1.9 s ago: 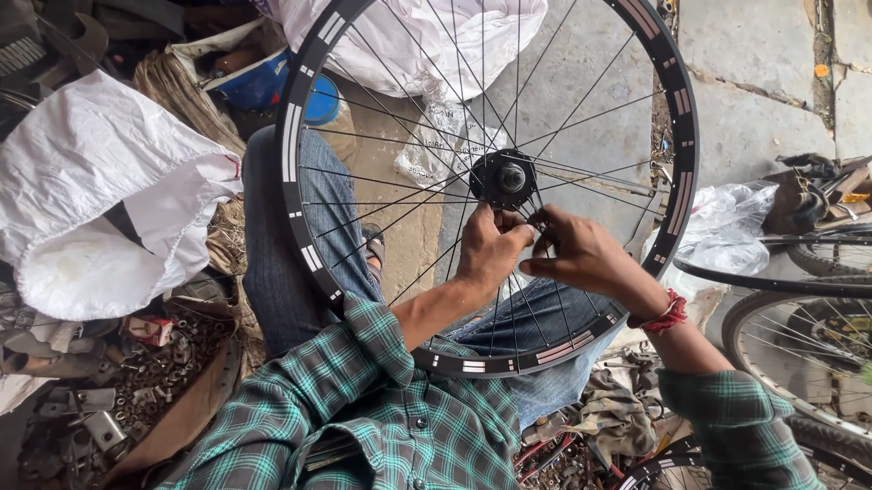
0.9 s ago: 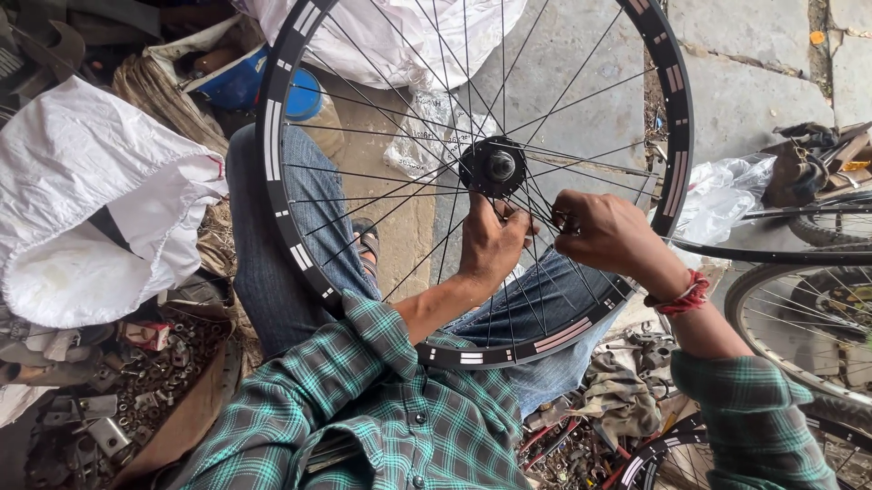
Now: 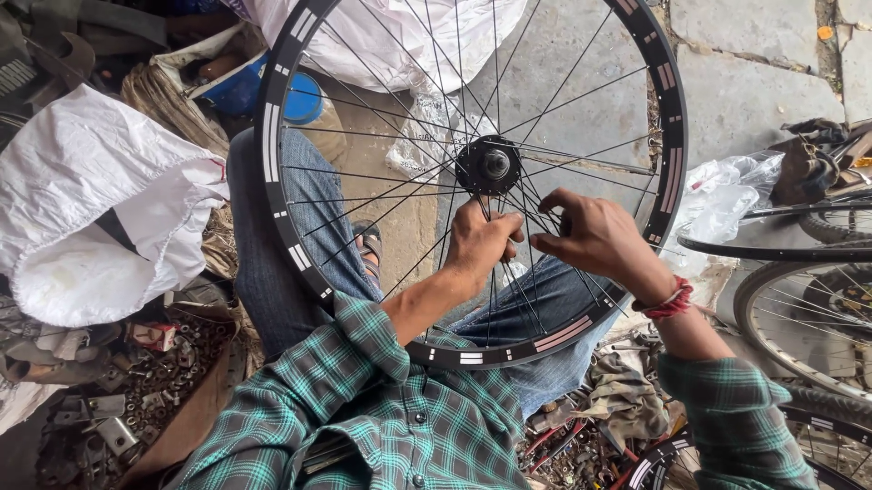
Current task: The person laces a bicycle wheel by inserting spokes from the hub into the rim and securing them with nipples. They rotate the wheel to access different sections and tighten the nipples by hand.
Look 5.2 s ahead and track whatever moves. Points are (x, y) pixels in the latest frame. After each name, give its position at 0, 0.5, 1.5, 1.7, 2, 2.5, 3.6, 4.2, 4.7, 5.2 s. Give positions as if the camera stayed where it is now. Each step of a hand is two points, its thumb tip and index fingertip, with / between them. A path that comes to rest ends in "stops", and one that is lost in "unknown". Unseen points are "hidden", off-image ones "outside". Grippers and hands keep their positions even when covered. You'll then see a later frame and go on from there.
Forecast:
left hand: (515, 217)/(512, 205) (520, 212)/(531, 209) (468, 226)/(472, 217) (471, 226)/(476, 221) (491, 230)/(483, 219) (504, 224)/(511, 216) (505, 228)/(513, 218) stops
right hand: (534, 241)/(547, 215) (534, 229)/(541, 219) (564, 226)/(579, 227) (559, 233)/(571, 228) (562, 223)/(572, 221) (584, 212)/(584, 215) (599, 225)/(601, 235) (536, 268)/(570, 235) (563, 248)/(564, 217) (594, 232)/(589, 207)

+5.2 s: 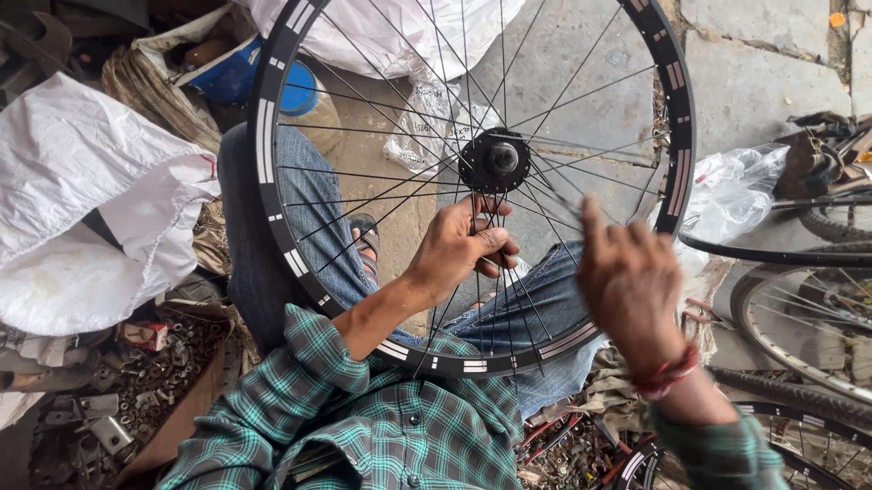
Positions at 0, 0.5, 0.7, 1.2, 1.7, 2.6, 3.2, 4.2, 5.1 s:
black spoked bicycle wheel: (493, 161) (493, 158) (492, 159) (498, 163) (492, 155) (505, 138) (463, 149) (488, 146) (500, 150)
thin metal spoke tool: hidden hidden (595, 293) (713, 279) hidden hidden hidden hidden hidden
left hand: (500, 229)/(509, 212) (487, 228)/(493, 214) (488, 232)/(494, 217) (493, 234)/(486, 232) (494, 228)/(483, 221) (503, 248)/(489, 223) (472, 260)/(461, 230) (505, 278)/(528, 273) (530, 316)/(545, 301)
right hand: (598, 230)/(593, 204) (567, 235)/(574, 217) (494, 285)/(509, 251) (569, 242)/(610, 245) (653, 163)/(675, 192) unknown

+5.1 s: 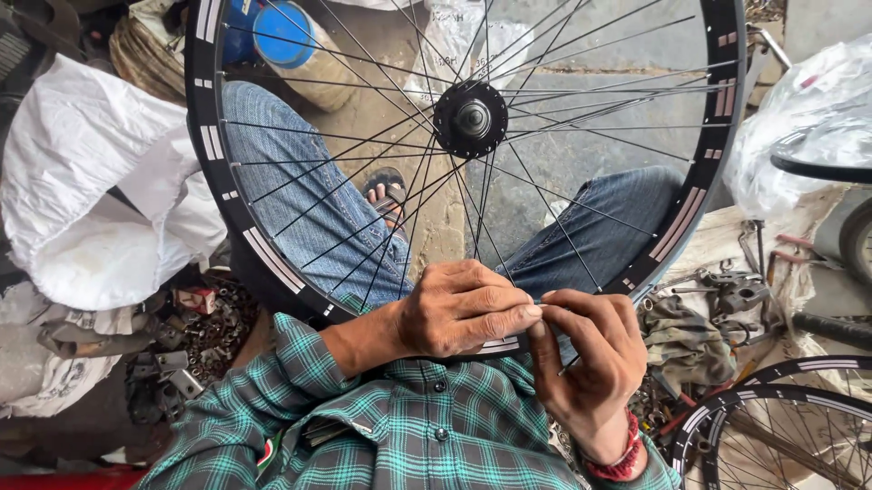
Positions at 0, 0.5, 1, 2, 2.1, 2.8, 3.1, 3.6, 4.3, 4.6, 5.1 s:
black spoked bicycle wheel: (470, 120) (472, 121) (474, 113) (473, 121) (473, 122) (476, 120) (479, 117) (482, 107) (474, 103) (473, 106) (461, 107)
left hand: (524, 321)/(536, 308) (499, 264)/(501, 264) (501, 262)/(498, 263) (507, 266)/(506, 259) (507, 267)/(505, 259) (508, 269)/(507, 263) (498, 265)/(510, 267) (511, 323)/(508, 322) (532, 294)/(520, 298) stops
right hand: (534, 313)/(543, 306) (549, 297)/(568, 283) outside (575, 287)/(594, 287) (572, 287)/(592, 288) (564, 294)/(584, 294) (565, 290)/(579, 269) (687, 175)/(725, 198) (710, 148)/(730, 152) (783, 214)/(769, 220) (560, 376)/(564, 375)

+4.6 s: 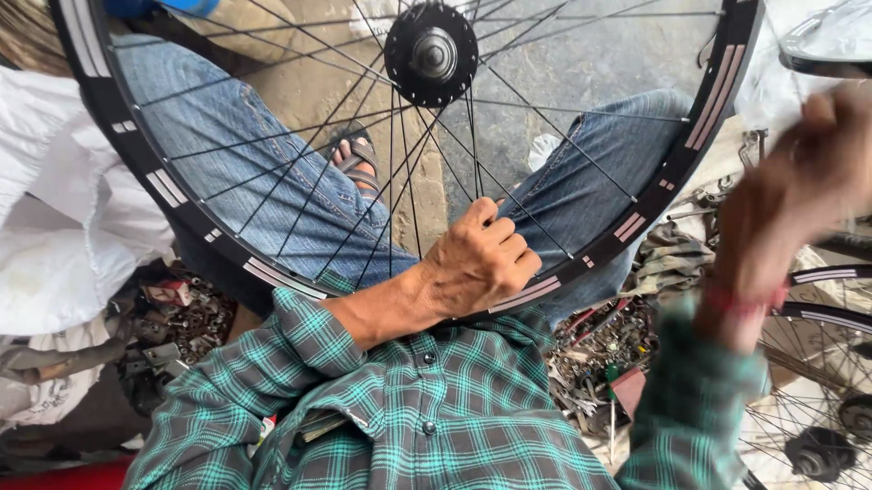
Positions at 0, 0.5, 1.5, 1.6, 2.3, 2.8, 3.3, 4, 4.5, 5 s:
black spoked bicycle wheel: (431, 54) (417, 57) (418, 54) (421, 54) (411, 53) (410, 55) (410, 52) (404, 52) stops
left hand: (519, 264)/(506, 265) (520, 261)/(508, 262) (521, 259)/(507, 260) (522, 259)/(508, 260) (549, 280)/(567, 273) (542, 269)/(564, 272) (546, 272)/(562, 275) (537, 268)/(573, 260) (521, 274)/(577, 254) (533, 269)/(568, 258)
right hand: (795, 139)/(779, 147) (561, 337)/(564, 335) (557, 321)/(566, 318) (558, 319)/(566, 317) (560, 313)/(566, 307) (559, 316)/(567, 309) (568, 311)/(568, 301) (573, 315)/(564, 299) (553, 307)/(556, 302) (548, 306)/(562, 295)

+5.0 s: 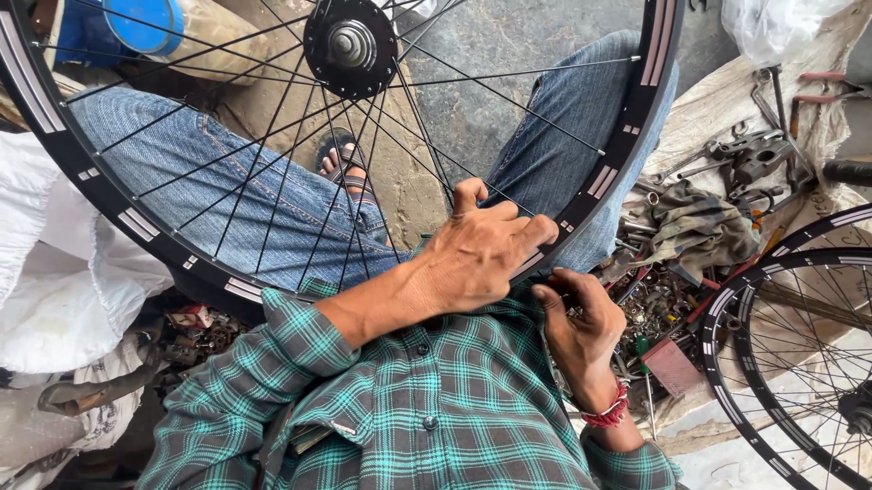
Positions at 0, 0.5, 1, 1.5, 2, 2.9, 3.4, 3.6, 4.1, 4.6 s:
black spoked bicycle wheel: (350, 48) (348, 50) (357, 50) (349, 69) (347, 67) (348, 71) (380, 59) (393, 56) (375, 57) (370, 54)
left hand: (516, 249)/(549, 233) (500, 247)/(550, 222) (513, 258)/(547, 228) (493, 257)/(526, 242) (492, 250)/(521, 235) (495, 253)/(522, 239) (516, 259)/(546, 232) (534, 267)/(560, 242) (513, 260)/(547, 227) (506, 249)/(545, 231)
right hand: (543, 285)/(555, 272) (554, 290)/(555, 283) (555, 296)/(554, 279) (531, 309)/(540, 290) (528, 307)/(543, 300) (536, 299)/(544, 313) (607, 255)/(630, 247) (520, 188)/(552, 169) (444, 183)/(467, 144) (446, 179)/(469, 137)

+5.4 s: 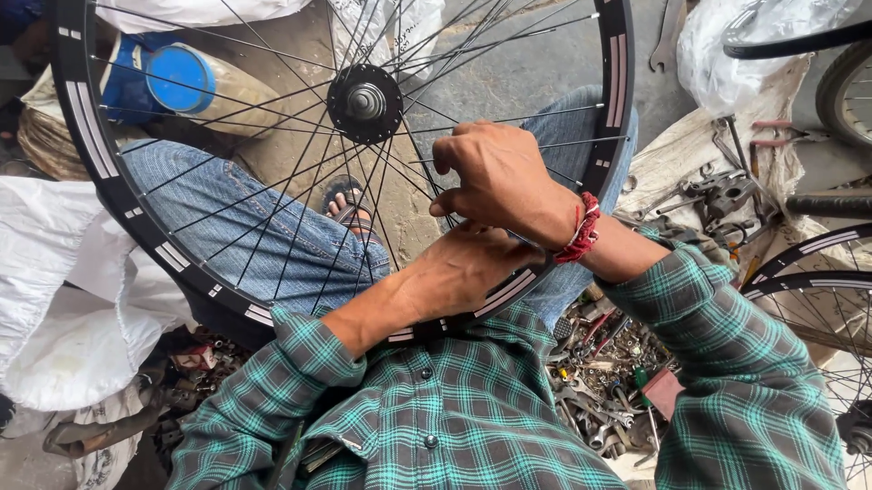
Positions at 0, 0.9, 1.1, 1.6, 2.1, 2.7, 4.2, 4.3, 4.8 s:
left hand: (499, 274)/(547, 253) (502, 283)/(536, 236) (487, 280)/(537, 238) (502, 256)/(524, 234) (503, 262)/(530, 235) (503, 266)/(530, 239) (509, 264)/(547, 247) (509, 265)/(545, 245) (510, 269)/(543, 241)
right hand: (437, 213)/(448, 174) (434, 215)/(445, 174) (432, 211)/(451, 170) (595, 266)/(593, 270) (538, 291)/(545, 283) (534, 288)/(542, 282) (541, 290)/(546, 281) (538, 292)/(548, 281) (536, 298)/(542, 281)

